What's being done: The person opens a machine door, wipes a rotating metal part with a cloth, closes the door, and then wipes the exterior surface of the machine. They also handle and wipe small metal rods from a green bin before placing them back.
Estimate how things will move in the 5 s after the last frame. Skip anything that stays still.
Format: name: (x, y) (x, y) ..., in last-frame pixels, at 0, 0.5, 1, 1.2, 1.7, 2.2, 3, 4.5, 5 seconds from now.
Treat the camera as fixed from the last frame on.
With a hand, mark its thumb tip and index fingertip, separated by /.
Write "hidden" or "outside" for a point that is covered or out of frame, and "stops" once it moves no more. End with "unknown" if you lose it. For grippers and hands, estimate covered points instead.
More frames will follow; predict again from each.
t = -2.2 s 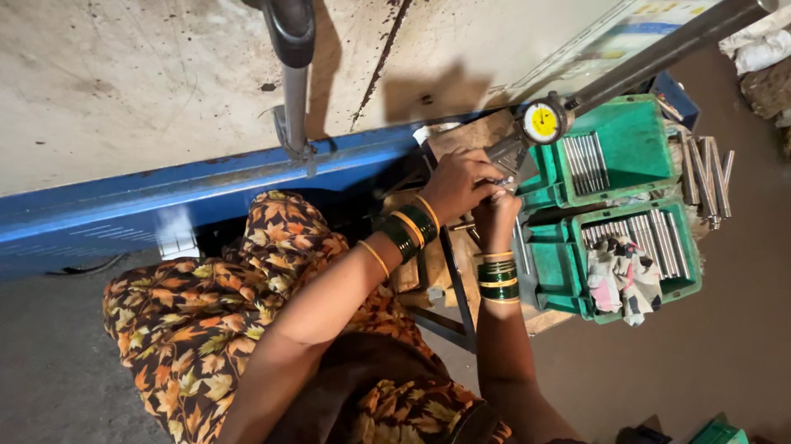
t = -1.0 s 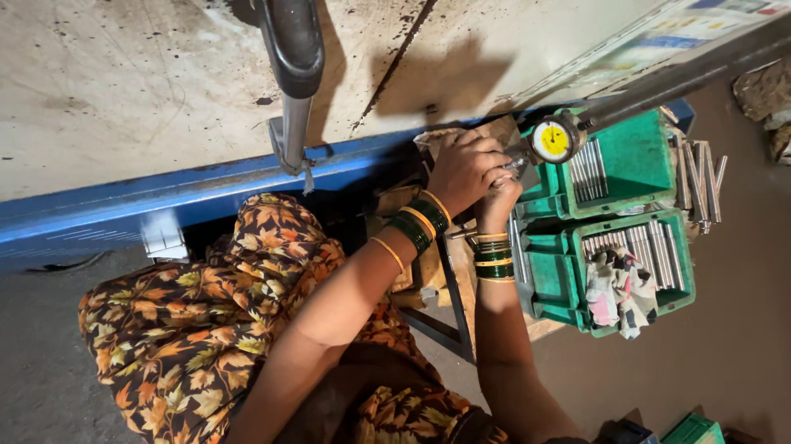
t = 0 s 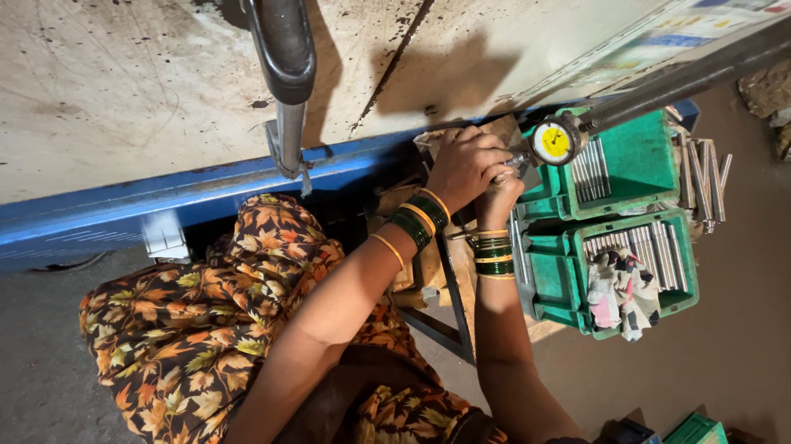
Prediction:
polished steel rod: (513, 163) (514, 161) (515, 174) (518, 186) (565, 268) (558, 258) (387, 233) (333, 238) (423, 236)
flat metal snap gauge: hidden hidden hidden hidden (499, 183) (475, 219) (353, 247) (335, 245) (367, 226)
left hand: (503, 163)/(506, 158) (505, 163)/(507, 157) (510, 177)/(514, 169) (510, 194)/(517, 180) (510, 207)/(518, 193) (480, 203)/(481, 209) (373, 224)/(368, 236) (334, 203)/(345, 213) (366, 200)/(368, 210)
right hand: (483, 164)/(485, 173) (484, 162)/(486, 174) (501, 169)/(492, 158) (486, 186)/(487, 182) (561, 254)/(543, 272) (557, 245)/(538, 244) (410, 245)/(404, 228) (355, 238)/(361, 248) (426, 236)/(426, 224)

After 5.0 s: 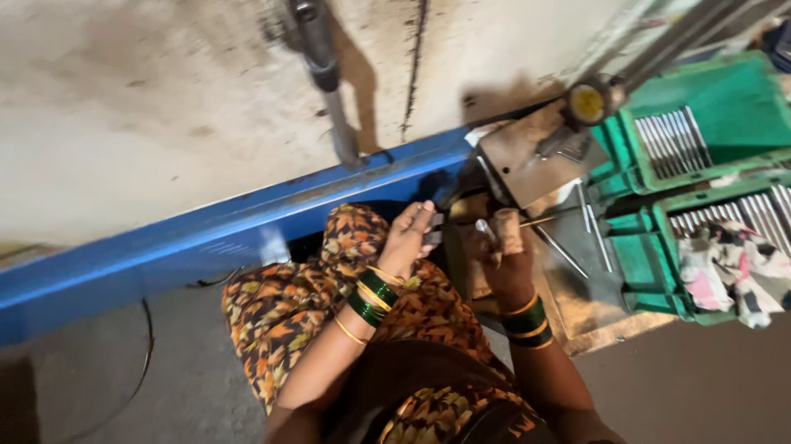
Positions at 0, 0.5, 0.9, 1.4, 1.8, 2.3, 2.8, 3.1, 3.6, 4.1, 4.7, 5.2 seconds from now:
polished steel rod: (487, 234) (604, 226) (607, 221) (626, 236) (602, 215) (466, 239) (567, 229) (640, 224) (621, 233) (556, 244) (553, 241) (565, 239)
flat metal snap gauge: (433, 229) (542, 181) (546, 181) stops
dark notched snap gauge: (576, 147) (576, 147) (558, 162) (535, 182) (514, 199) (464, 228) (492, 201) (557, 180) (580, 165) stops
left hand: (430, 207)/(433, 216) (544, 186)/(549, 165) (575, 196)/(582, 168) (595, 211)/(607, 196) (530, 202)/(536, 193) (457, 212)/(472, 208) (496, 204)/(498, 187) (556, 192)/(555, 165) (569, 207)/(584, 193) (524, 259)/(525, 253) (518, 276)/(519, 268) (511, 278)/(511, 270)
right hand: (490, 233)/(489, 222) (626, 242)/(610, 254) (637, 236)/(613, 256) (646, 252)/(627, 263) (610, 229)/(588, 234) (497, 229)/(488, 221) (594, 224)/(581, 236) (647, 239)/(621, 235) (608, 246)/(610, 237) (558, 263)/(566, 245) (554, 265)/(566, 240) (565, 258)/(575, 237)

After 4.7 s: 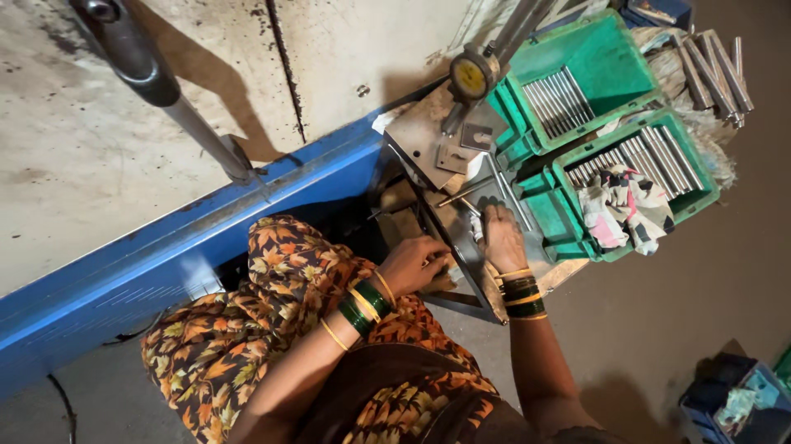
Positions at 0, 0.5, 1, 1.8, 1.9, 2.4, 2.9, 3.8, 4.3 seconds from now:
polished steel rod: (477, 215) (487, 210) (601, 105) (572, 99) (573, 100) hidden hidden hidden hidden
polished steel rod: hidden (492, 215) (593, 110) (568, 99) (569, 100) hidden hidden hidden hidden
polished steel rod: (497, 178) (497, 178) (497, 178) (497, 178) (497, 178) (497, 178) (501, 172) (524, 190) (536, 184)
left hand: (446, 259)/(447, 250) (440, 263)/(439, 254) (440, 273)/(443, 266) (455, 311)/(464, 306) (459, 315)/(468, 310) (468, 363)/(478, 355) (444, 345)/(449, 334) (433, 332)/(438, 325) (442, 319)/(444, 315)
right hand: (483, 237)/(488, 210) (491, 228)/(496, 206) (592, 120)/(586, 114) (575, 109)/(576, 108) (577, 115)/(575, 106) (556, 107)/(562, 98) (504, 196)/(504, 180) (532, 188)/(534, 172) (514, 185)/(529, 192)

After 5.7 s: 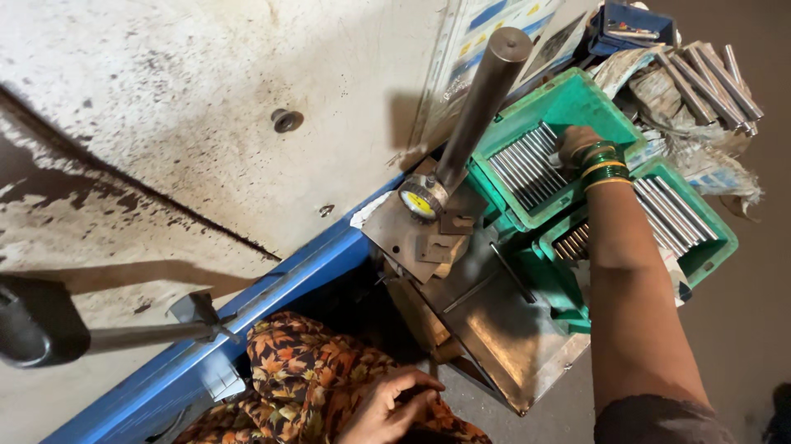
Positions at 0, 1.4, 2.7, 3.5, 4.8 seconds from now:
polished steel rod: (468, 294) (488, 280) hidden (507, 272) (507, 272)
pink, white and black patterned cloth: (674, 276) (674, 276) (461, 344) (385, 195) (392, 207)
left hand: (435, 395)/(439, 389) outside/(394, 434) (425, 392)/(428, 339) (391, 215)/(386, 189) (404, 241)/(394, 212)
right hand: (567, 164)/(559, 149) (474, 297)/(467, 274) (485, 305)/(481, 283) (591, 251)/(608, 221) (615, 209)/(636, 171)

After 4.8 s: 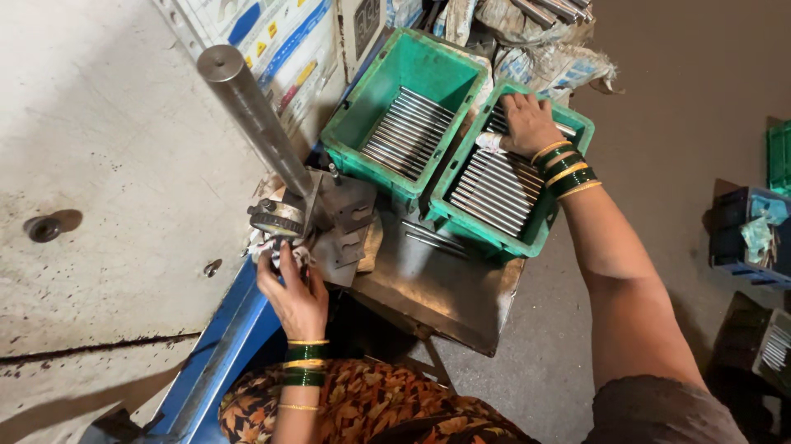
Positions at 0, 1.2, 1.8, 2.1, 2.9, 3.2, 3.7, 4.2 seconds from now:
bunch of steel rods: (531, 126) (524, 133) (521, 142) (520, 143) (506, 165) (510, 155) (539, 160) (437, 302)
left hand: (310, 267)/(285, 245) (329, 321)/(332, 303) (334, 325)/(339, 306) (332, 327)/(337, 308) (320, 331)/(325, 313) (321, 333)/(326, 314) (359, 328)/(358, 309) (463, 337)/(415, 258)
right hand: (504, 144)/(506, 102) (498, 161)/(493, 124) (488, 158)/(500, 125) (500, 149)/(490, 128) (474, 163)/(486, 145) (485, 128)/(504, 117) (548, 91)/(577, 89) (404, 275)/(436, 234)

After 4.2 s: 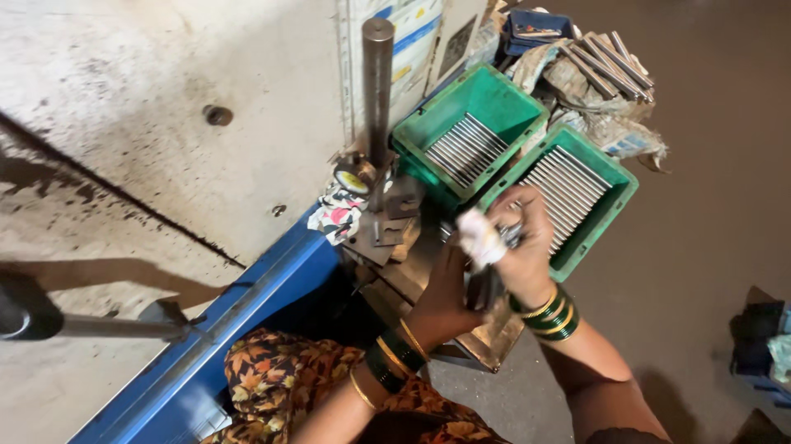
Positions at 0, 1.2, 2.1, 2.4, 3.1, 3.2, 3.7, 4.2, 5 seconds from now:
bunch of steel rods: (494, 253) (415, 269) (442, 289) (437, 285) (459, 248) (456, 248) (440, 245) (436, 250) (447, 241)
left hand: (492, 314)/(465, 237) (428, 242)/(417, 210) (433, 240)/(441, 229) (440, 247)/(436, 227) (457, 284)/(440, 244) (458, 293)/(441, 255) (440, 290)/(429, 267) (444, 292)/(422, 265) (384, 298)/(383, 272)
right hand: (466, 233)/(500, 206) (351, 283)/(378, 232) (380, 302)/(396, 283) (383, 326)/(391, 284) (425, 259)/(439, 243) (431, 255)/(446, 257) (429, 267)/(441, 244) (448, 256)/(447, 236) (435, 286)/(430, 260)

